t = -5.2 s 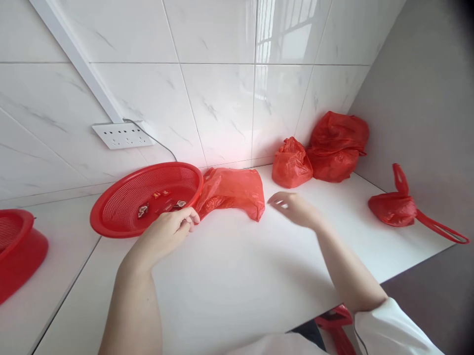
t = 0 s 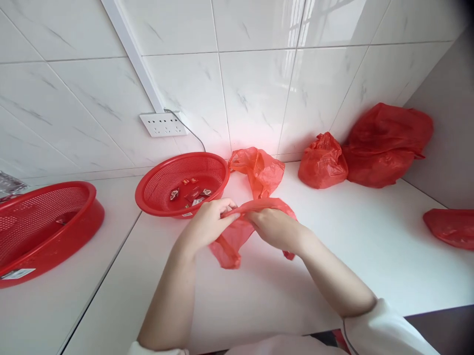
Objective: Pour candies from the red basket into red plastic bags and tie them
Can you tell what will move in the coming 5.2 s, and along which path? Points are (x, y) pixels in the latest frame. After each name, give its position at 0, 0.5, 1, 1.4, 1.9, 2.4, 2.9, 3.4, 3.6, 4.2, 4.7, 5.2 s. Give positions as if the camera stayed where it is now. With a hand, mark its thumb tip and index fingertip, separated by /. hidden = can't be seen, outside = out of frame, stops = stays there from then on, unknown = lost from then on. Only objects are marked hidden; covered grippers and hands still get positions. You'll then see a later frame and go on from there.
red plastic bag: (244, 225) (246, 236) (244, 251) (241, 247) (244, 240) stops
round red mesh basket: (182, 183) (182, 183) (182, 183) (182, 183) (182, 184) (182, 162) (204, 162) (210, 165) (209, 165) (207, 164) (211, 169) (222, 168)
small red-orange candy: hidden hidden hidden hidden hidden (222, 188) (232, 207) (234, 211) (234, 211) (245, 216) hidden hidden
small dark red and white candy: hidden hidden hidden hidden hidden (220, 216) (220, 216) (220, 216) (220, 216) (220, 216) (239, 219) (256, 232)
left hand: (236, 214)/(235, 218) (251, 258)/(250, 264) (233, 251)/(226, 243) (224, 272)/(231, 236) (193, 212)/(203, 215) (198, 221)/(199, 215) (210, 223)/(209, 213) (212, 224)/(211, 216) (212, 224)/(212, 216) (211, 223)/(210, 218) (213, 224)/(214, 220) (218, 226)/(219, 216)

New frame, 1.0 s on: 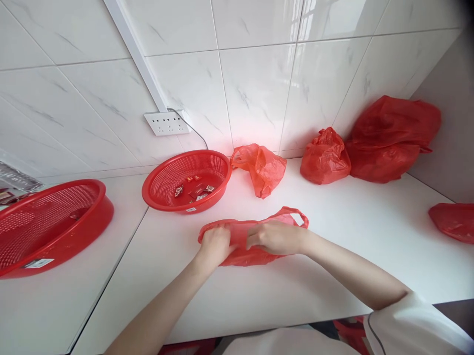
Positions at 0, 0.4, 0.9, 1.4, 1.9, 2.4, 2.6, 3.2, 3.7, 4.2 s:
red plastic bag: (244, 242) (241, 238) (243, 228) stops
round red mesh basket: (187, 180) (187, 180) (184, 180) (184, 158) (205, 158) (211, 160) (210, 161) (208, 160) (212, 165) (223, 164)
small red-orange candy: hidden hidden hidden (223, 183) (233, 202) (235, 205) (235, 205) (246, 210) hidden hidden
small dark red and white candy: hidden hidden hidden (221, 210) (221, 210) (221, 210) (221, 210) (221, 210) (240, 212) (257, 226)
left hand: (235, 244)/(228, 237) (226, 264)/(232, 230) (196, 207)/(206, 210) (200, 215)/(201, 210) (212, 217)/(211, 208) (214, 218)/(213, 210) (214, 218)/(214, 211) (213, 218)/(212, 212) (215, 218)/(217, 214) (220, 220)/(221, 211)
right hand: (260, 239)/(253, 251) (272, 238)/(254, 219) (244, 213)/(236, 205) (249, 197)/(241, 192) (238, 221)/(227, 206) unknown

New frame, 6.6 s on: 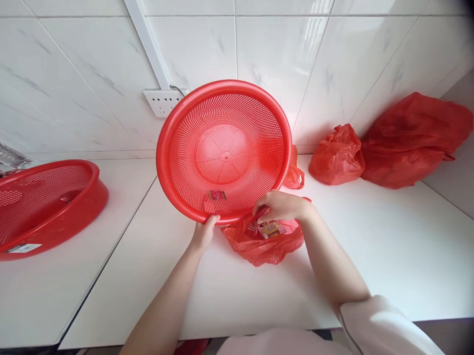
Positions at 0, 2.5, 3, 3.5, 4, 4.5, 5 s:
red plastic bag: (264, 239) (264, 239) (264, 239) (264, 239) (265, 243) (279, 239) (262, 236)
round red mesh basket: (224, 153) outside (14, 250) (38, 226) stops
round red mesh basket: hidden (174, 176) (183, 178) (191, 167) stops
right hand: (260, 220)/(254, 220) (142, 278)/(144, 246) (83, 263)/(101, 228) (175, 243)/(162, 226) (298, 214)/(289, 198) (324, 150)/(331, 141) (266, 188)/(256, 176)

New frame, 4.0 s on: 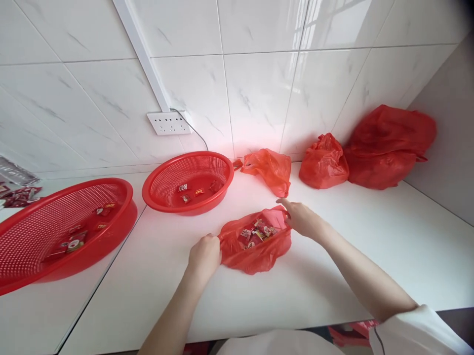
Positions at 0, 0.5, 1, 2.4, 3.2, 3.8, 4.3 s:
red plastic bag: (254, 242) (240, 216) (231, 216) (231, 200) (235, 189) (253, 230) (386, 229)
left hand: (225, 248)/(220, 251) (200, 176)/(195, 151) (244, 186)/(242, 207) (228, 192)/(234, 187) (188, 171)/(197, 179) (236, 185)/(241, 192) (197, 180)/(202, 182)
right hand: (288, 217)/(279, 202) (289, 158)/(294, 151) (250, 191)/(239, 181) (248, 183)/(240, 184) (290, 152)/(287, 164) (259, 231)/(257, 224) (391, 222)/(397, 232)

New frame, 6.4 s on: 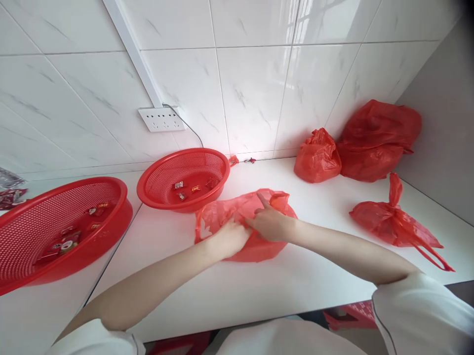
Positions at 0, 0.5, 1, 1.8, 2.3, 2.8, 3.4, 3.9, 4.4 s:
red plastic bag: (246, 225) (239, 235) (230, 237) stops
round red mesh basket: (184, 178) (184, 178) (184, 178) (203, 152) (220, 163) (216, 164) (214, 164) (213, 164) (221, 165)
red and gold snack packet: hidden hidden hidden (224, 184) (242, 179) (242, 177) (244, 182) (240, 202) (238, 244)
red candy packet with white lettering: (179, 184) (179, 184) (179, 184) (179, 184) (179, 184) (179, 184) (179, 184) (179, 184) (225, 204)
left hand: (245, 235)/(249, 237) (223, 247)/(230, 230) (159, 201)/(152, 209) (199, 211)/(204, 207) (206, 215)/(214, 209) (205, 213)/(210, 212) (204, 213)/(212, 210) (204, 213)/(209, 208) (210, 213)/(214, 207)
right hand: (262, 231)/(252, 229) (268, 237)/(257, 225) (245, 224)/(234, 214) (236, 192)/(233, 184) (244, 174)/(237, 173) (238, 176)/(235, 176) (244, 168)/(236, 177) (233, 193)/(232, 198) (224, 208)/(221, 198)

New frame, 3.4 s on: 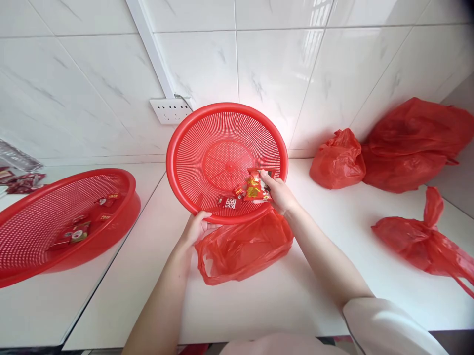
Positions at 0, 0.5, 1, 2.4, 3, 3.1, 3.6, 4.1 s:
round red mesh basket: (227, 163) (225, 163) (234, 165) (234, 162) (231, 164) (237, 166) (246, 165) (250, 170)
red and gold snack packet: (258, 185) (253, 208) (248, 252) stops
red candy packet with white lettering: (230, 203) (230, 203) (234, 205) (253, 238) hidden hidden hidden hidden
small red-orange candy: (238, 191) (238, 191) hidden (242, 207) (251, 235) hidden hidden hidden
small dark red wrapped candy: (221, 200) (221, 200) (221, 200) (221, 200) (221, 200) (221, 200) (227, 199) (239, 211)
left hand: (212, 214)/(220, 211) (213, 214)/(218, 209) (218, 215)/(223, 208) (214, 213)/(219, 206) (214, 213)/(218, 208) (216, 214)/(220, 209) (223, 218)/(229, 211) (224, 218)/(230, 213)
right hand: (260, 170)/(250, 179) (246, 198)/(245, 202) (234, 211)/(231, 199) (243, 212)/(244, 215) (253, 221)/(252, 223) (245, 211)/(243, 207) (227, 214)/(229, 193) (239, 213)/(235, 212)

